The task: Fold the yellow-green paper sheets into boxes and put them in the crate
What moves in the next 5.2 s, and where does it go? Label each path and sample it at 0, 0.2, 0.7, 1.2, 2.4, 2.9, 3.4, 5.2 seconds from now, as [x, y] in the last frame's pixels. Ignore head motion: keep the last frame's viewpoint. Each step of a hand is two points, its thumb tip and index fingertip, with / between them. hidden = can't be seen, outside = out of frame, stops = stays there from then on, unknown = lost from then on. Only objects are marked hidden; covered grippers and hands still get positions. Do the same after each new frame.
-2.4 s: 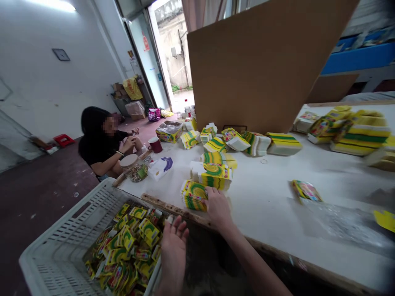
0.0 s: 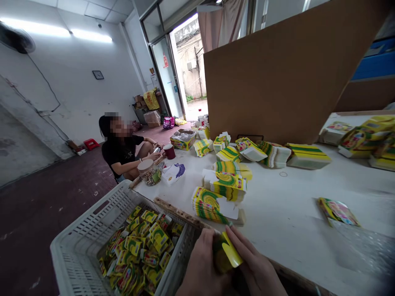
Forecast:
yellow-green paper box: [226, 252] [221, 249] [227, 245] [166, 231] hidden hidden hidden hidden
yellow-green paper box: hidden hidden hidden [212, 201] [203, 238] [206, 238] [217, 234] [223, 253]
left hand: [232, 269]/[222, 240] [231, 269]/[220, 241] [228, 263]/[220, 231] [161, 227]/[166, 221] [189, 233]/[204, 227] [197, 236]/[213, 233] unknown
right hand: [234, 259]/[223, 232] [233, 259]/[220, 246] [232, 249]/[230, 221] [220, 215]/[218, 203] [217, 253]/[223, 258] [213, 250]/[222, 253] [223, 253]/[216, 237] unknown

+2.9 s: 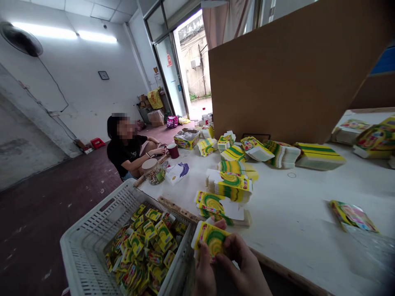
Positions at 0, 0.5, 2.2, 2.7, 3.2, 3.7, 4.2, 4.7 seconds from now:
yellow-green paper box: [212, 239] [223, 236] [228, 255] [247, 250] [235, 253] [233, 251] [236, 256] hidden
right hand: [219, 252]/[227, 255] [229, 255]/[222, 239] unknown

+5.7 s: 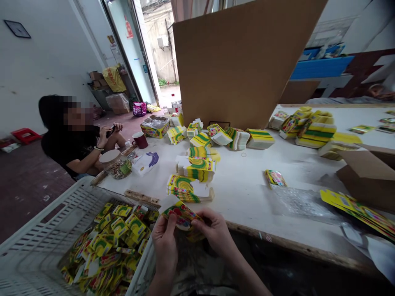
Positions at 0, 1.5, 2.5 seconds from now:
yellow-green paper box: [181, 214] [194, 228] hidden
left hand: [173, 213]/[174, 209] [197, 240]/[194, 217] [135, 216]/[143, 213]
right hand: [192, 219]/[190, 217] [202, 237]/[192, 229] [190, 192]/[189, 183]

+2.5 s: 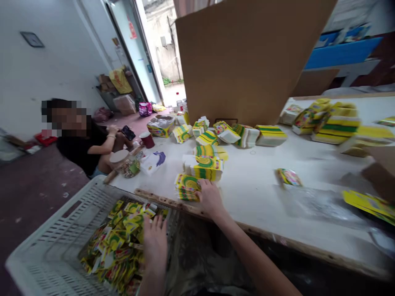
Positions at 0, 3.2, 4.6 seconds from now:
yellow-green paper box: [192, 184] [207, 207] [216, 224]
left hand: [145, 213]/[153, 211] [201, 203]/[206, 203] [220, 228]/[220, 219]
right hand: [199, 191]/[197, 182] [217, 221]/[212, 218] [215, 234]/[209, 211]

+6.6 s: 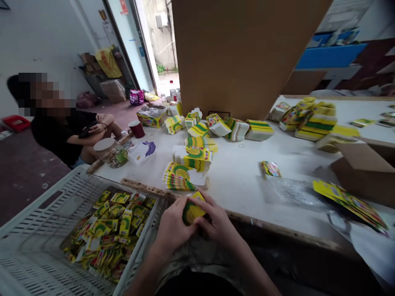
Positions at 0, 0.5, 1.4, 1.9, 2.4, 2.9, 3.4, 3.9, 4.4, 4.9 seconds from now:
yellow-green paper box: [194, 209] [196, 205] [123, 209] hidden hidden hidden hidden hidden hidden hidden
yellow-green paper box: hidden hidden [184, 173] [171, 191] [173, 207] [183, 194] [185, 205] [214, 190] [193, 206] [197, 210]
left hand: [196, 219]/[193, 199] [196, 215]/[194, 196] [115, 209]/[133, 199] [156, 199]/[167, 192] [153, 207]/[176, 195] [180, 197]/[181, 191] [177, 199]/[178, 193] [157, 197]/[160, 190] [196, 221]/[187, 193] [197, 226]/[194, 199]
right hand: [196, 216]/[192, 197] [198, 213]/[202, 185] [188, 182]/[188, 178] [181, 202]/[186, 197] [180, 223]/[187, 206] [191, 205]/[187, 199] [198, 213]/[196, 220] [225, 207]/[220, 200] [205, 207]/[211, 181] [198, 207]/[195, 187]

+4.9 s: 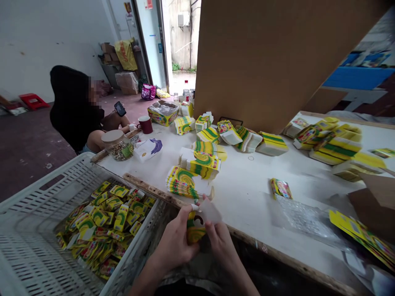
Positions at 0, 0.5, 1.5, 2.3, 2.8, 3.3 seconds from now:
yellow-green paper box: [200, 222] [196, 223] [195, 213] [118, 204] hidden hidden
yellow-green paper box: hidden hidden hidden [185, 178] [169, 208] [185, 205]
left hand: [198, 240]/[198, 209] [198, 235]/[196, 215] [195, 222]/[185, 201] [122, 211]/[137, 205] [156, 208]/[171, 202] [172, 207]/[181, 205]
right hand: [202, 220]/[201, 196] [206, 227]/[207, 202] [205, 210]/[205, 193] [191, 185]/[193, 180] [178, 219]/[187, 214] [194, 214]/[191, 213]

